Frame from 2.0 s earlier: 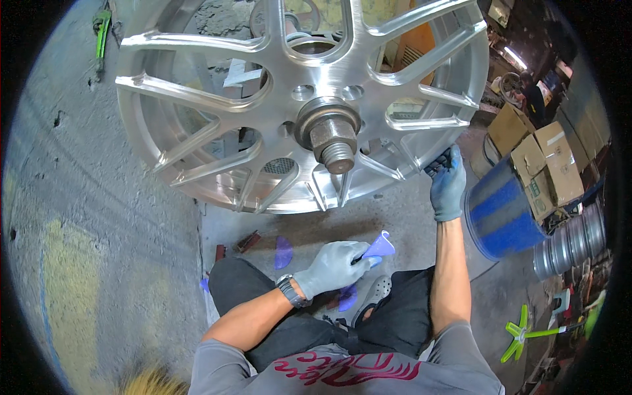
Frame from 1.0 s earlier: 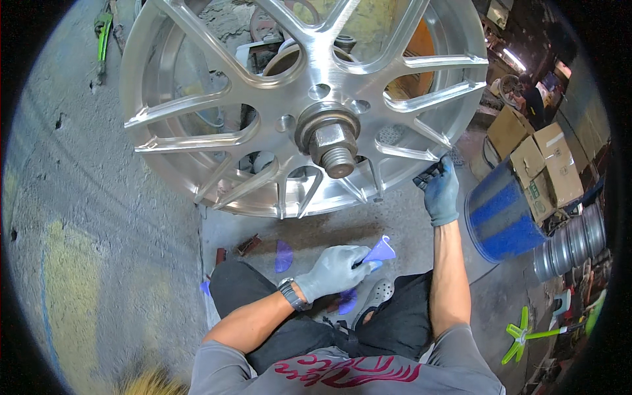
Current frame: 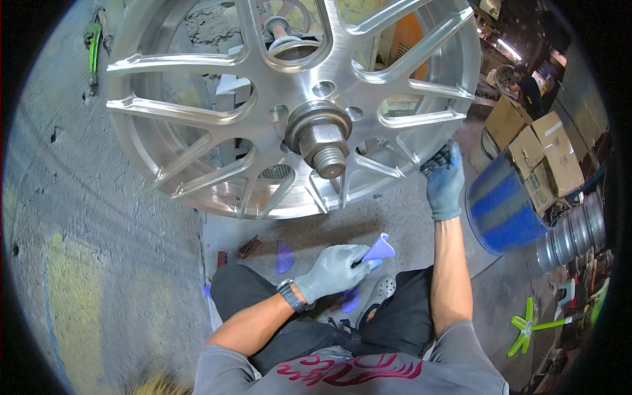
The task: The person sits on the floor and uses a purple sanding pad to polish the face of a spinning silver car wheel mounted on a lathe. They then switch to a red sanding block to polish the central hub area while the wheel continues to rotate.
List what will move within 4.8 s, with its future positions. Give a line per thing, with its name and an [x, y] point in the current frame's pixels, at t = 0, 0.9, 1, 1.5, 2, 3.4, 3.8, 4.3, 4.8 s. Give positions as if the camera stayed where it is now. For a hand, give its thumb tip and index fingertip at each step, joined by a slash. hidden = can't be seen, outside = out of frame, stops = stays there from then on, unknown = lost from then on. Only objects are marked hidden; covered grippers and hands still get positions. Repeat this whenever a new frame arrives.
silver alloy car wheel: [311, 96] [310, 96] [312, 96] [313, 96] [315, 97] [312, 101] [308, 105] [301, 107] [294, 109]
right hand: [453, 145]/[434, 141] [455, 144]/[435, 142] [462, 142]/[444, 139] [444, 149]/[424, 151] [456, 147]/[437, 144] [413, 174]/[398, 175] [430, 162]/[413, 166] [471, 145]/[450, 130] [452, 153]/[437, 142]

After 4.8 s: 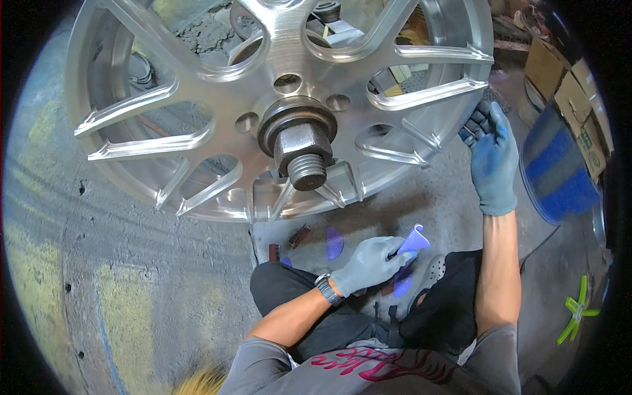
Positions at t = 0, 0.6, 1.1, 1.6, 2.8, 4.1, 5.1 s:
purple sanding pad: [415, 241] [409, 214] [418, 201] [413, 196] [392, 188] [398, 194] [389, 201]
left hand: [411, 258]/[408, 248] [408, 232]/[410, 219] [417, 222]/[423, 208] [410, 218]/[412, 202] [373, 196]/[391, 195] [391, 207]/[391, 194] [378, 214]/[377, 191]
right hand: [495, 111]/[474, 99] [479, 125]/[469, 114] [426, 209]/[422, 182] [416, 212]/[411, 177] [413, 198]/[403, 184] [406, 195]/[401, 179] [397, 218]/[390, 175]

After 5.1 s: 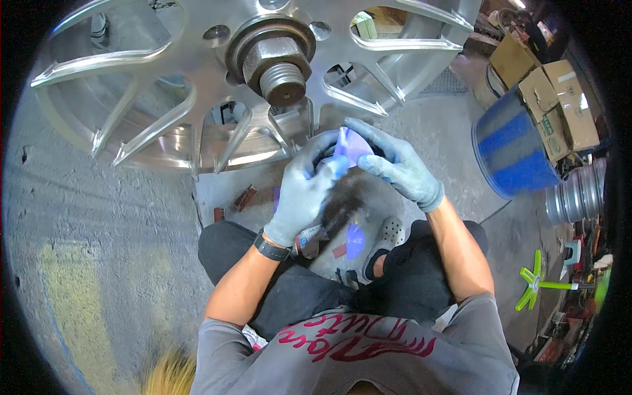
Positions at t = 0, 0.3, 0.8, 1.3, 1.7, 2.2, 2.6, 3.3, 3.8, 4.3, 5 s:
purple sanding pad: [351, 147] [333, 135] [351, 167] [345, 216] hidden hidden hidden hidden [357, 237] stops
red sanding block: hidden hidden hidden hidden hidden [253, 272] [253, 272] [259, 270] [178, 253] [379, 198] [482, 209]
left hand: [340, 159]/[337, 138] [314, 148]/[322, 136] [336, 157]/[339, 139] [326, 153]/[327, 138] [335, 167]/[340, 149] [164, 258]/[169, 248] [260, 278]/[256, 276] [268, 268]/[260, 268] [192, 249]/[194, 234] [362, 213]/[355, 158] [449, 205]/[451, 183]
right hand: [360, 163]/[350, 123] [366, 152]/[362, 121] [357, 153]/[348, 143] [349, 205]/[344, 198] [354, 201]/[346, 187] [374, 214]/[369, 202] [373, 220]/[368, 212] [367, 225]/[363, 215] [309, 214]/[297, 195] [374, 193]/[365, 185] [465, 195]/[450, 173]

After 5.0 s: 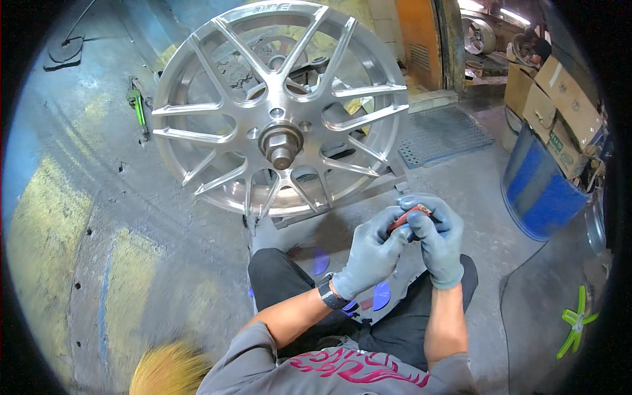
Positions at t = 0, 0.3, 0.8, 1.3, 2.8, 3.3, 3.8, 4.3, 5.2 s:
red sanding block: [409, 216] [419, 219] [387, 201] [361, 197] [318, 196] [328, 197] [313, 197] [315, 198] [350, 177]
left hand: [408, 229]/[412, 212] [420, 233]/[422, 215] [394, 218]/[398, 207] [369, 216]/[378, 211] [335, 226]/[335, 214] [340, 233]/[342, 217] [330, 236]/[332, 223] [329, 238]/[333, 222] [365, 196]/[368, 189]
right hand: [411, 215]/[404, 203] [425, 214]/[419, 199] [404, 200]/[399, 191] [377, 204]/[373, 197] [404, 115]/[400, 115] [403, 117]/[400, 117] [393, 121]/[391, 120] [392, 122]/[390, 121] [365, 185]/[365, 175]

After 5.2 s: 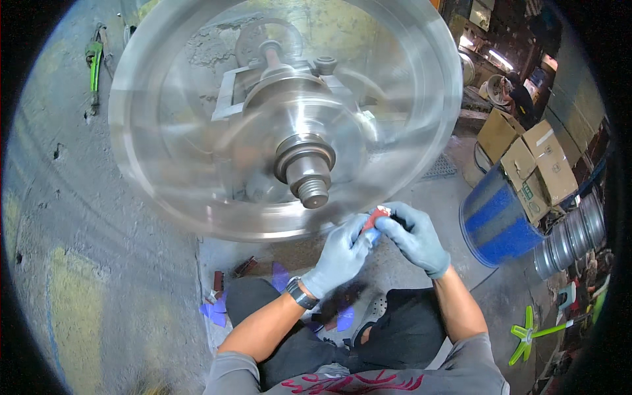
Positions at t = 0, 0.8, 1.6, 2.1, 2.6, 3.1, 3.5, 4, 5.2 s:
red sanding block: [374, 219] [357, 184] [357, 170] stops
left hand: [374, 235]/[374, 227] [345, 202]/[357, 203] [348, 211]/[348, 191] [343, 213]/[347, 190] [339, 198]/[346, 189] [341, 201]/[345, 190] [337, 198]/[344, 188] [343, 214]/[344, 190] [341, 220]/[344, 187]
right hand: [380, 225]/[375, 212] [364, 183]/[368, 178] [355, 175]/[363, 171] stops

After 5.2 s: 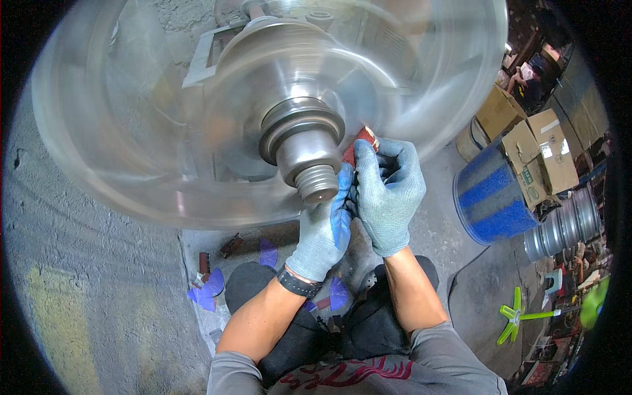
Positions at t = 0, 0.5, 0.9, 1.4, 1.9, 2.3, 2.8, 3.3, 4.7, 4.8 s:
left hand: [339, 201]/[345, 162] [337, 204]/[347, 162] [343, 205]/[352, 163] [338, 206]/[346, 164] [349, 201]/[341, 166] [352, 194]/[346, 166] [346, 202]/[346, 164] [343, 204]/[344, 164] stops

